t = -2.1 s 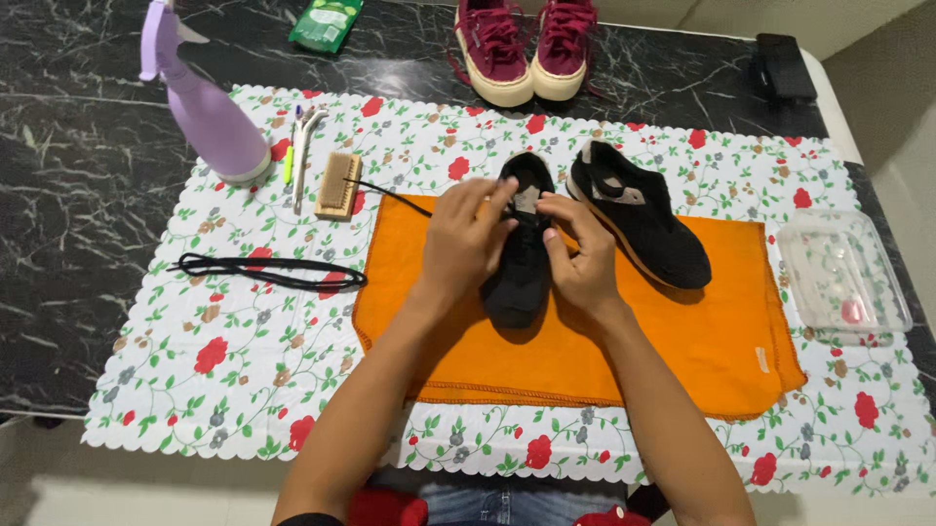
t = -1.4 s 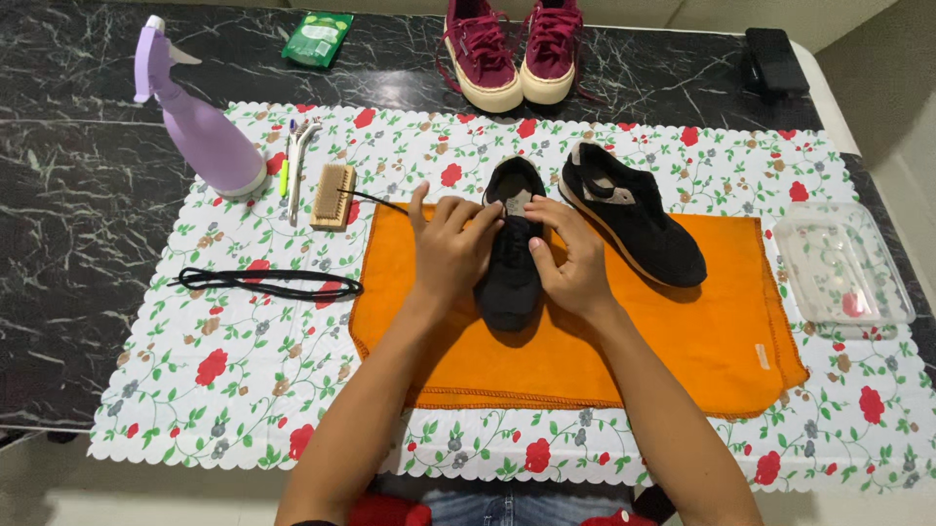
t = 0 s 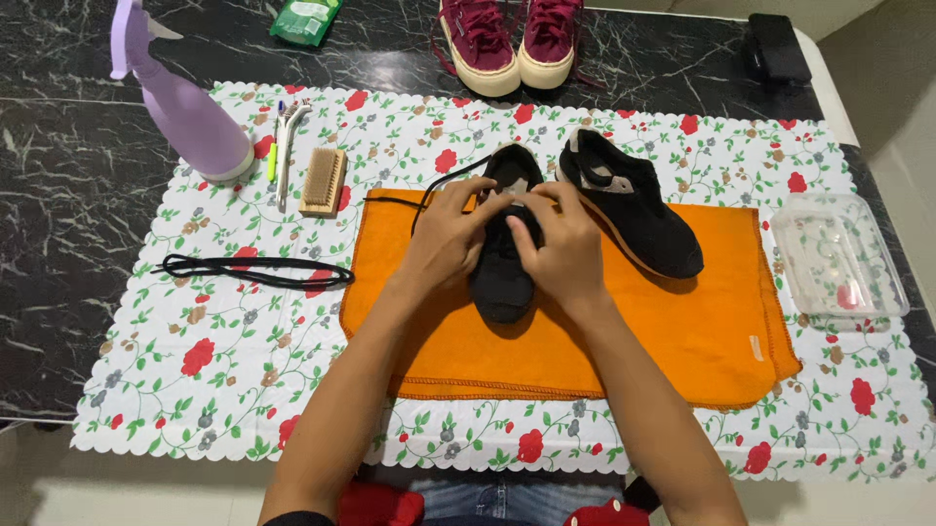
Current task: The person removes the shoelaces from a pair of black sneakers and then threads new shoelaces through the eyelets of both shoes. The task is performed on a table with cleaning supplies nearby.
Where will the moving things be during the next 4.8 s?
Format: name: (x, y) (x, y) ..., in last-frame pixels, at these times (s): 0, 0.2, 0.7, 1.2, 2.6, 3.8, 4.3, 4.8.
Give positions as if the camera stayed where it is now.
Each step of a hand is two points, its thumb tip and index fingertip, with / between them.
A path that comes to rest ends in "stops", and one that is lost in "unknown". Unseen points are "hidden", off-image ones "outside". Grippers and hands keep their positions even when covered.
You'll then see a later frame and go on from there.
left hand: (477, 216)/(508, 193) (476, 213)/(501, 197) (487, 217)/(505, 195) (492, 217)/(506, 193) (476, 199)/(483, 213) (487, 211)/(481, 192) (511, 219)/(515, 194) (471, 195)/(465, 205)
right hand: (513, 218)/(523, 208) (514, 213)/(521, 217) (507, 217)/(516, 207) (566, 209)/(570, 213) (549, 234)/(520, 215) stops

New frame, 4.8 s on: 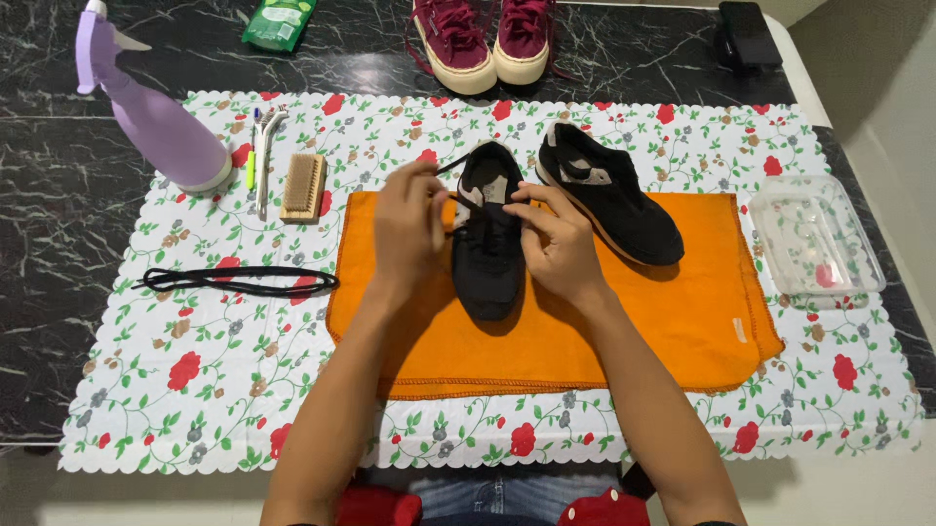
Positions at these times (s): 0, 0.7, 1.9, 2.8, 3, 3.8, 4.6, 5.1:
black shoelace: (471, 216) (465, 217) (486, 229) (487, 229) (499, 232) (511, 228) (490, 237) (483, 240)
left hand: (450, 193)/(445, 203) (442, 187)/(440, 191) (464, 246)/(484, 206) (472, 241)/(491, 199) (484, 243)/(486, 201) (485, 242)/(479, 196) (472, 228)/(472, 213) (485, 235)/(476, 238)
right hand: (529, 225)/(504, 212) (527, 224)/(504, 213) (502, 228)/(512, 226) (493, 221)/(499, 214) (511, 218)/(519, 228) (552, 224)/(555, 232) (505, 235)/(506, 221) (490, 267)/(494, 221)

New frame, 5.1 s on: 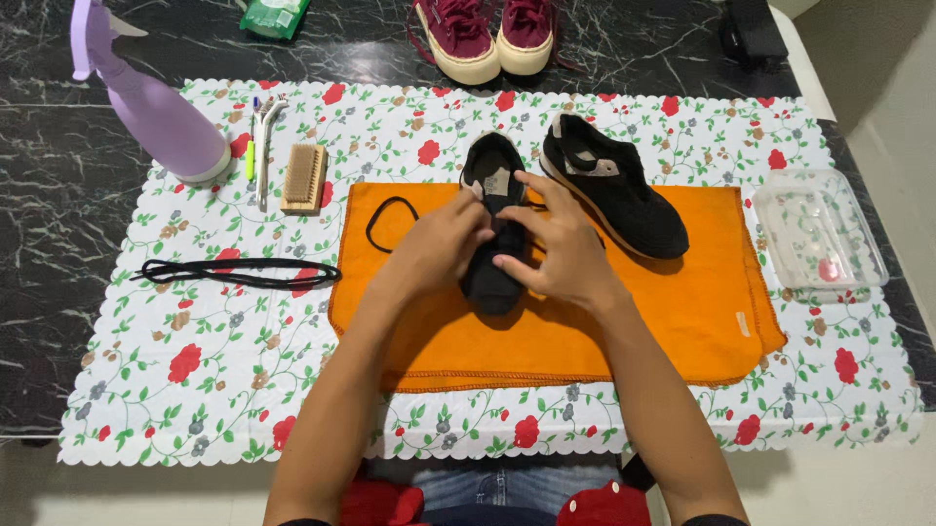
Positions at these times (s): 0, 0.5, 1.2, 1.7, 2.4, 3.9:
left hand: (489, 228)/(480, 231) (495, 229)/(486, 231) (495, 219)/(480, 222) (505, 227)/(497, 214) (497, 222)/(494, 203) (483, 215)/(467, 204)

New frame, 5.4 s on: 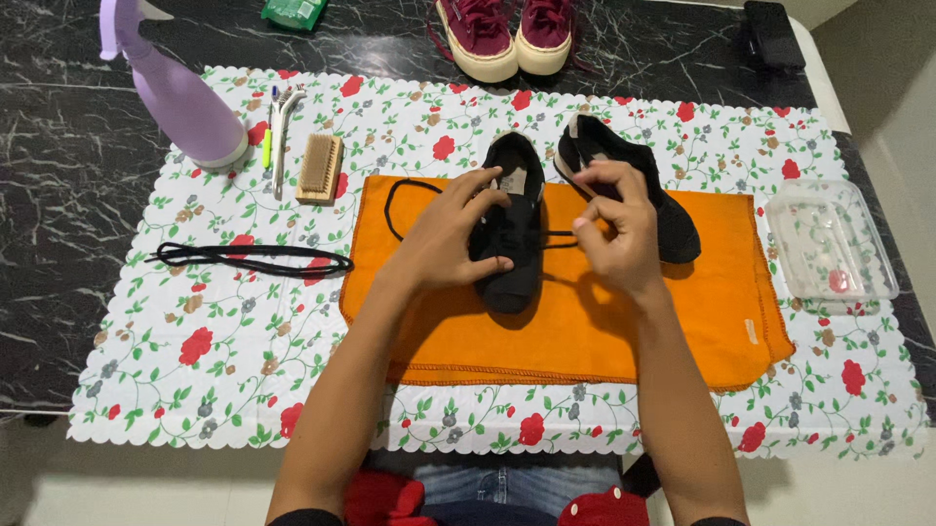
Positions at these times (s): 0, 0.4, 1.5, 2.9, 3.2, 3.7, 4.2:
black shoelace: (535, 238) (506, 237) (550, 244) (556, 267) (517, 241) (479, 238) (496, 242)
left hand: (512, 269)/(508, 205) (491, 226)/(510, 197) (514, 268)/(521, 202) (523, 261)/(519, 203) (512, 256)/(513, 229) (463, 238)/(453, 244) (497, 247)/(493, 222)
right hand: (569, 220)/(580, 241) (510, 227)/(513, 229) (582, 225)/(581, 212) (594, 245)/(592, 241) (560, 246)/(526, 210) (503, 266)/(524, 223) (496, 260)/(512, 246)

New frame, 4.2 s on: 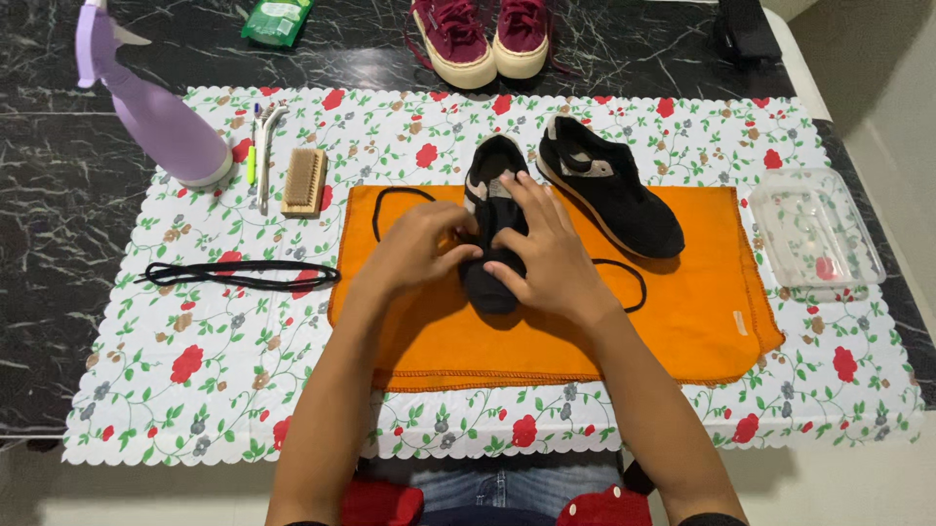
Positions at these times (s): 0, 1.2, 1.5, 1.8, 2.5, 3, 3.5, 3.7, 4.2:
black sneaker: (494, 228) (504, 210) (504, 215) (505, 213) (505, 213) (505, 213) (487, 208) (492, 209) (504, 212)
black shoelace: (480, 245) (459, 218) (389, 229) (373, 228) (388, 248) (382, 248) (365, 249) (373, 246) (372, 246)
left hand: (482, 250)/(476, 226) (450, 218)/(441, 216) (498, 237)/(484, 227) (476, 217)/(463, 214) (493, 228)/(483, 226) (489, 222)/(481, 194) (449, 196)/(440, 205) (455, 201)/(450, 211) (471, 219)/(464, 228)
right hand: (481, 264)/(496, 248) (530, 216)/(541, 231) (530, 220)/(540, 232) (535, 219)/(544, 232) (533, 197)/(538, 226) (513, 210)/(536, 229) (511, 206)/(537, 189) (509, 210)/(536, 184) (510, 215)/(539, 176)

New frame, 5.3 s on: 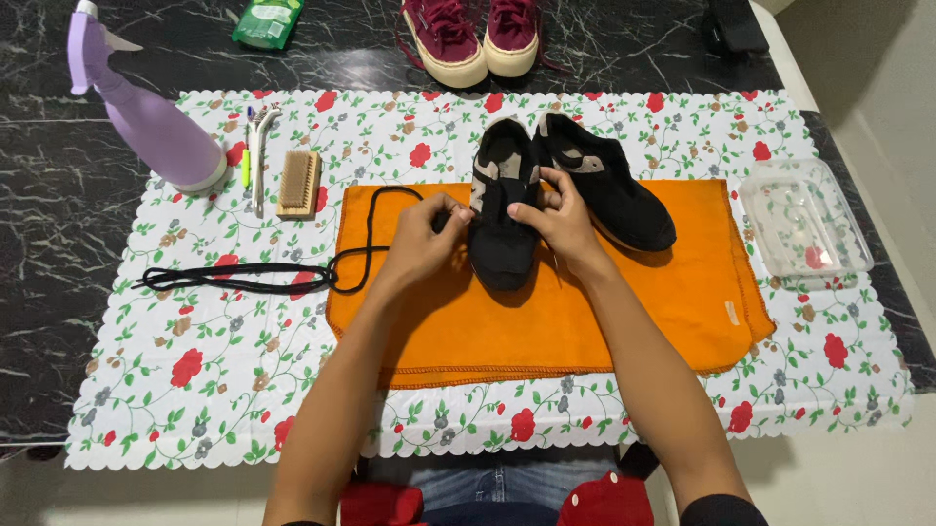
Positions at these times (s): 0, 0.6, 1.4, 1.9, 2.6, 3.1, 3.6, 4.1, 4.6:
black shoelace: (371, 245) (369, 248) (369, 247) (405, 228) (390, 248) (445, 247) (448, 246) (414, 234) (475, 237)
left hand: (469, 215)/(464, 224) (483, 219)/(471, 214) (455, 206)/(451, 217) (395, 175)/(397, 188) (457, 193)/(469, 204) (430, 234)/(437, 218) (476, 218)/(483, 209) (500, 227)/(513, 224) (508, 247)/(510, 239)
right hand: (504, 207)/(533, 168) (502, 206)/(534, 168) (506, 207)/(534, 169) (509, 208)/(535, 174) (508, 235)/(504, 209) (602, 163)/(608, 165) (578, 186)/(574, 183) (526, 219)/(532, 184) (573, 179)/(572, 181)

